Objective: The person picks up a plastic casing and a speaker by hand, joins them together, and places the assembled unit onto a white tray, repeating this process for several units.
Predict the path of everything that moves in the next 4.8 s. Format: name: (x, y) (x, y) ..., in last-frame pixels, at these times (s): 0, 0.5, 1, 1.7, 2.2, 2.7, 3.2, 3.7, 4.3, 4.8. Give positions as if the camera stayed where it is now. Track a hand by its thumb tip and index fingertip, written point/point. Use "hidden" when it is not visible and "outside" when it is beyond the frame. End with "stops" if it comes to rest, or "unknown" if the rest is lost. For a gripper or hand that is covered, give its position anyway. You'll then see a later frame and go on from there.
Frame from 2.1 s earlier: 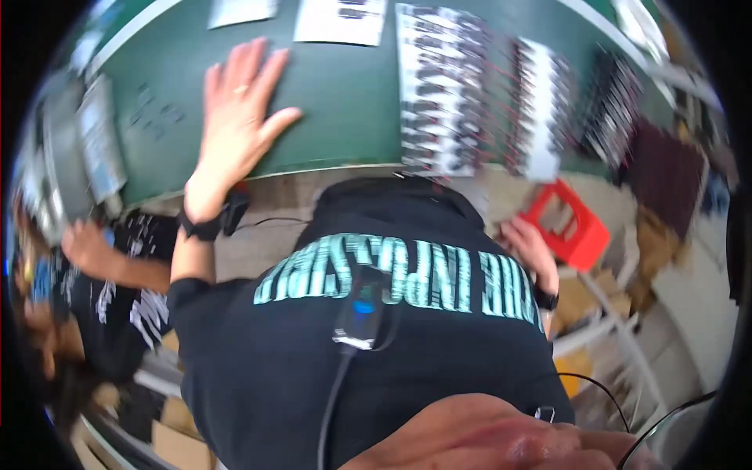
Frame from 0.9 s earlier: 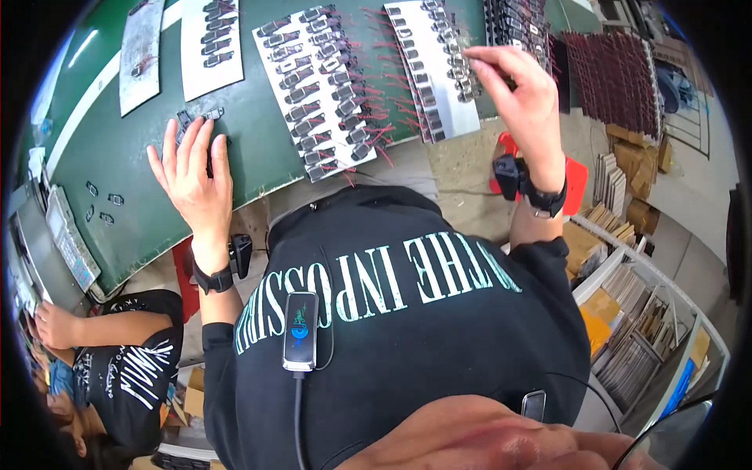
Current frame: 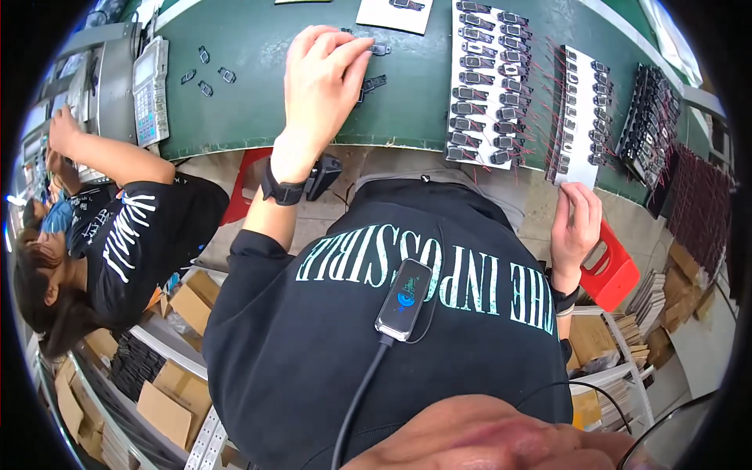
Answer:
black plastic casing: (376, 49) (430, 55) (496, 70) (502, 86) (496, 92) (498, 97) (520, 127) (589, 187) (591, 173) (591, 173)
small speaker with red wires: hidden (578, 165) (550, 108) (507, 91) hidden hidden hidden hidden hidden hidden
black plastic casing: hidden hidden hidden hidden hidden hidden hidden (331, 44) (411, 44) (449, 66)
left hand: (364, 54)/(367, 41) (389, 44)/(403, 30) (475, 65)/(478, 55) (489, 79)/(493, 72) (485, 84)/(495, 81) (488, 90)/(496, 88) (493, 111)/(483, 99) (349, 37)/(333, 31) (400, 49)/(412, 28) (436, 73)/(447, 50)
right hand: (563, 193)/(568, 182) (595, 167)/(593, 147) (565, 111)/(545, 87) (519, 104)/(519, 86) (511, 100)/(511, 89) (510, 105)/(510, 91) (538, 139)/(539, 118) (592, 194)/(595, 185) (570, 186)/(579, 179) (538, 178)/(560, 168)

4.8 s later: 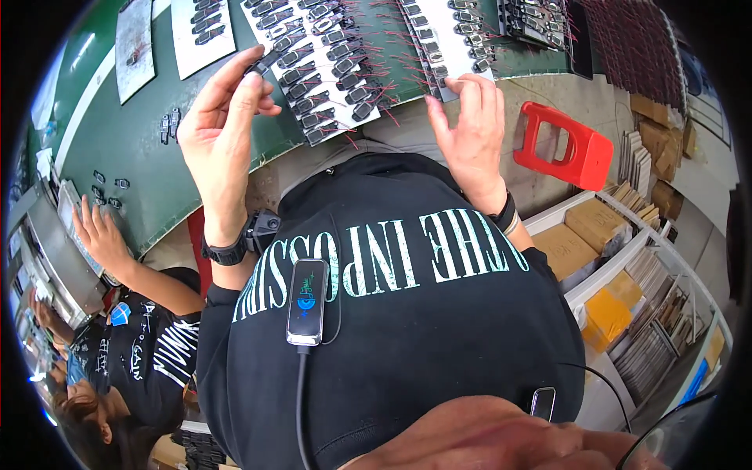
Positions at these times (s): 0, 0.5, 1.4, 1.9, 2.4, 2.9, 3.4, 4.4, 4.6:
black plastic casing: (262, 63) (275, 67) (286, 73) (287, 77) (296, 75) (298, 74) (305, 79) (430, 89) (484, 89)
small speaker with red wires: hidden (446, 88) (449, 90) (449, 95) (356, 64) (321, 65) hidden hidden hidden
left hand: (252, 79)/(254, 51) (269, 78)/(271, 51) (289, 88)/(286, 55) (296, 90)/(293, 56) (308, 88)/(306, 52) (310, 85)/(311, 49) (311, 89)/(318, 57) (315, 95)/(312, 47) (322, 90)/(332, 58)
right hand: (433, 102)/(448, 80) (449, 98)/(449, 79) (459, 100)/(455, 87) (458, 108)/(452, 90) (365, 65)/(350, 52) (336, 63)/(327, 53) (336, 66)/(327, 60) (441, 95)/(436, 76) (494, 93)/(494, 82)

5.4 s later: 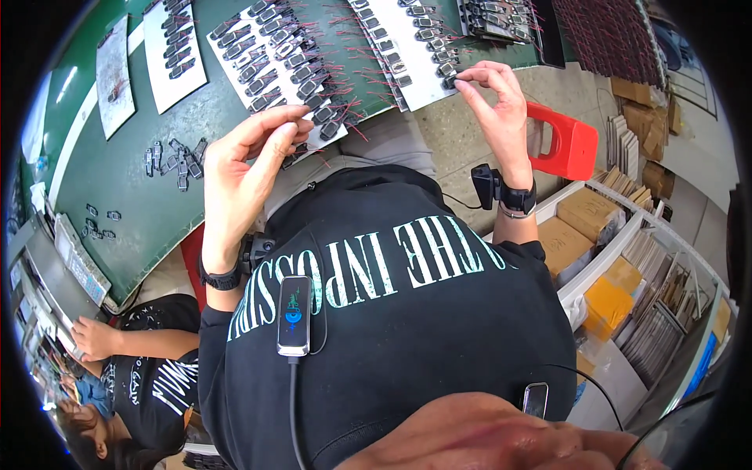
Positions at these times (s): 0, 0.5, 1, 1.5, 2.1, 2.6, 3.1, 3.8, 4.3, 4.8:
black plastic casing: hidden hidden (181, 177) (178, 165) (289, 110) (300, 97) (312, 94) stops
small speaker with red wires: hidden hidden (420, 49) (365, 76) (303, 106) (325, 89) hidden hidden hidden hidden
left hand: (287, 128)/(301, 108) (235, 137)/(240, 117) (188, 176)/(176, 170) (180, 175)/(174, 170) (289, 121)/(288, 90) (294, 112)/(296, 81) (310, 106)/(313, 76) (314, 109)/(318, 78) (309, 108)/(309, 78) (307, 105)/(312, 84)
right hand: (464, 86)/(466, 77) (425, 82)/(420, 70) (423, 58)/(416, 39) (379, 76)/(358, 61) (321, 107)/(308, 97) (338, 84)/(328, 70) (329, 89)/(318, 78) stops

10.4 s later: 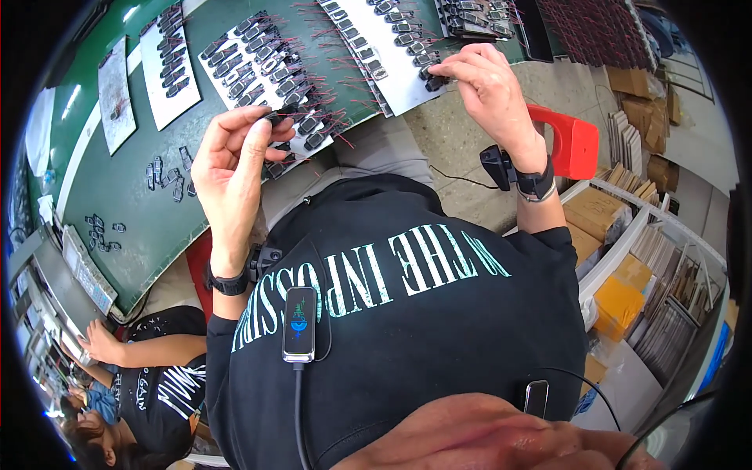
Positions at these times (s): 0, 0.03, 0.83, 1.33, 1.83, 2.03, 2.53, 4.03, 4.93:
black plastic casing: (277, 116) (278, 117) (380, 111) (405, 105) (363, 95) stops
black plastic casing: hidden hidden hidden hidden hidden hidden (139, 186) (205, 111) (217, 113)
small speaker with red wires: hidden hidden hidden hidden hidden hidden (323, 65) (205, 107) hidden
left hand: (262, 124)/(265, 108) (262, 123)/(265, 107) (368, 115)/(361, 100) (290, 106)/(290, 82) (136, 163)/(134, 149) (150, 190)/(143, 181) (146, 190)/(141, 189) (209, 125)/(204, 96) (219, 125)/(217, 107)
right hand: (466, 77)/(439, 67) (466, 77)/(439, 66) (390, 118)/(378, 102) (418, 104)/(411, 93) (387, 77)/(377, 67) (357, 73)/(345, 63) (337, 63)/(328, 54) (216, 103)/(204, 95) (228, 103)/(221, 97)

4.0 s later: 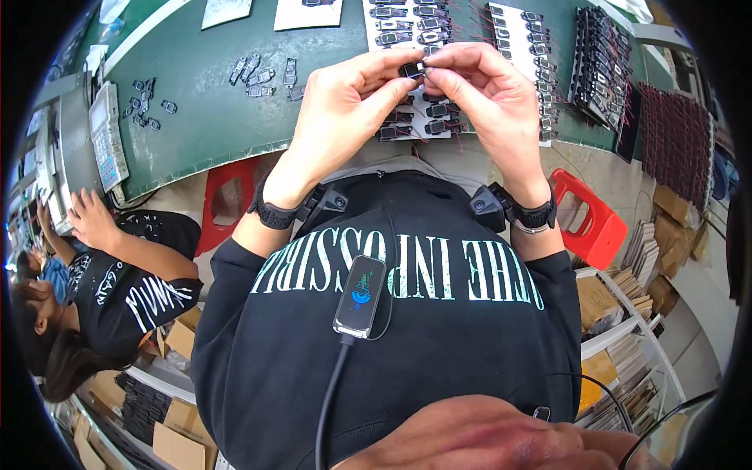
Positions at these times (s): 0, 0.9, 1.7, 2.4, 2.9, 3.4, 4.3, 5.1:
black plastic casing: (411, 69) (425, 81) (516, 123) hidden hidden hidden hidden hidden
black plastic casing: (297, 92) (297, 92) (297, 92) (297, 92) (292, 87) (419, 49) (409, 53) (414, 57)
small speaker with red wires: hidden hidden hidden hidden (511, 77) (439, 66) stops
left hand: (408, 85)/(416, 54) (421, 93)/(422, 74) (416, 71)/(419, 45) (256, 49)/(262, 34) (294, 95)/(289, 82) (388, 61)/(399, 44) (398, 71)/(407, 41) (400, 70)/(410, 41)
right hand: (441, 77)/(431, 59) (446, 83)/(439, 71) (532, 127)/(530, 118) (523, 105)/(521, 93) (515, 88)/(514, 70) (453, 63)/(444, 51) stops

